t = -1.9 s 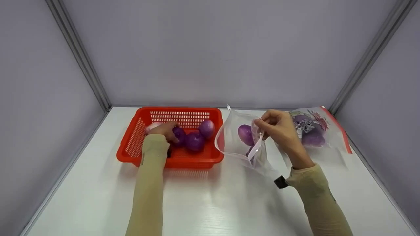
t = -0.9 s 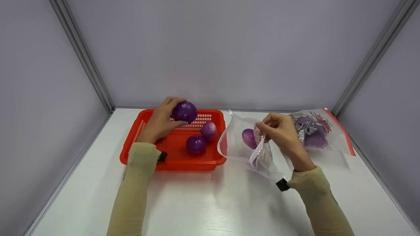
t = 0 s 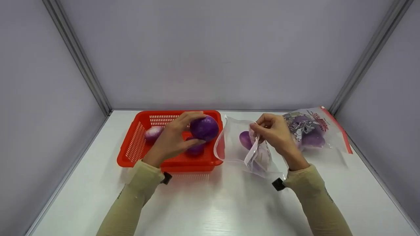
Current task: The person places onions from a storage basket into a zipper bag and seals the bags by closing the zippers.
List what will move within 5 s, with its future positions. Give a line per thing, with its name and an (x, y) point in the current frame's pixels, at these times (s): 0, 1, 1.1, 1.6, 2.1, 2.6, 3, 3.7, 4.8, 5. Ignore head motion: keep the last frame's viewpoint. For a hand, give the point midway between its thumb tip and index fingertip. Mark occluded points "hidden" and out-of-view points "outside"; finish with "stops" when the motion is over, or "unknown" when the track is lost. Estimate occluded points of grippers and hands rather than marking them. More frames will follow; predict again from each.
dark purple onion: (204, 128) (222, 137) (222, 137) (223, 139) (249, 156) stops
left hand: (206, 128) (223, 137) (223, 137) (226, 140) (225, 140) (209, 132) (201, 137) (198, 147) (200, 150) (201, 146)

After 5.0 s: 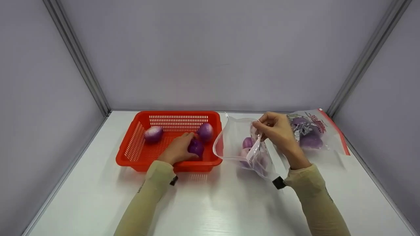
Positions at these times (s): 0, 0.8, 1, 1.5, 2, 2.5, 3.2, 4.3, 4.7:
round purple onion: (195, 149) (204, 124) (209, 127) (220, 135) (223, 138) (224, 140) (246, 137) stops
left hand: (200, 146) (207, 124) (212, 127) (223, 135) (225, 139) (227, 140) (227, 141) (209, 116) (210, 127)

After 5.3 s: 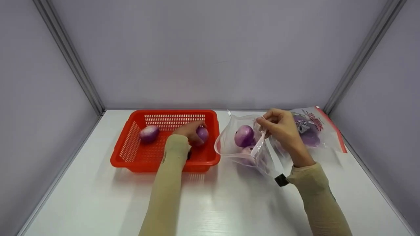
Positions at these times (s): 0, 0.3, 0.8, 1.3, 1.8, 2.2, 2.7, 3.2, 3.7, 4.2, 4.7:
light purple onion: (201, 135) (200, 135) (204, 123) (209, 118) (217, 130) (223, 137) (226, 142) (225, 143) (239, 155) stops
left hand: (206, 135) (205, 136) (209, 122) (216, 119) (222, 132) (227, 138) (230, 144) (230, 144) (229, 145) (224, 143) (202, 126)

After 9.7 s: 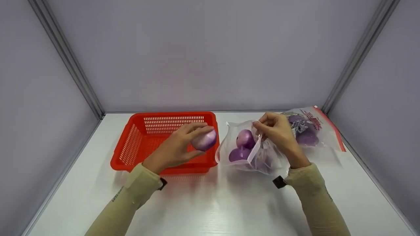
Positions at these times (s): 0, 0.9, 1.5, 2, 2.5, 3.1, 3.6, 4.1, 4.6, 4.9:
white and purple onion: (204, 139) (222, 149) (226, 150) (227, 151) (227, 152) (228, 153) (231, 159) stops
left hand: (209, 141) (228, 152) (229, 152) (231, 153) (231, 154) (225, 152) (215, 128) (227, 131) stops
right hand: (255, 124) (254, 125) (254, 124) (254, 125) (254, 124) (255, 124) (253, 125) (252, 126) (254, 128) (257, 156)

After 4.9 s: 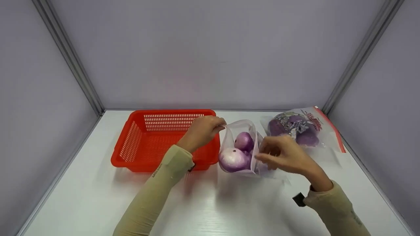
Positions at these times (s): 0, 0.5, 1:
right hand: (257, 155) (255, 178) (262, 170)

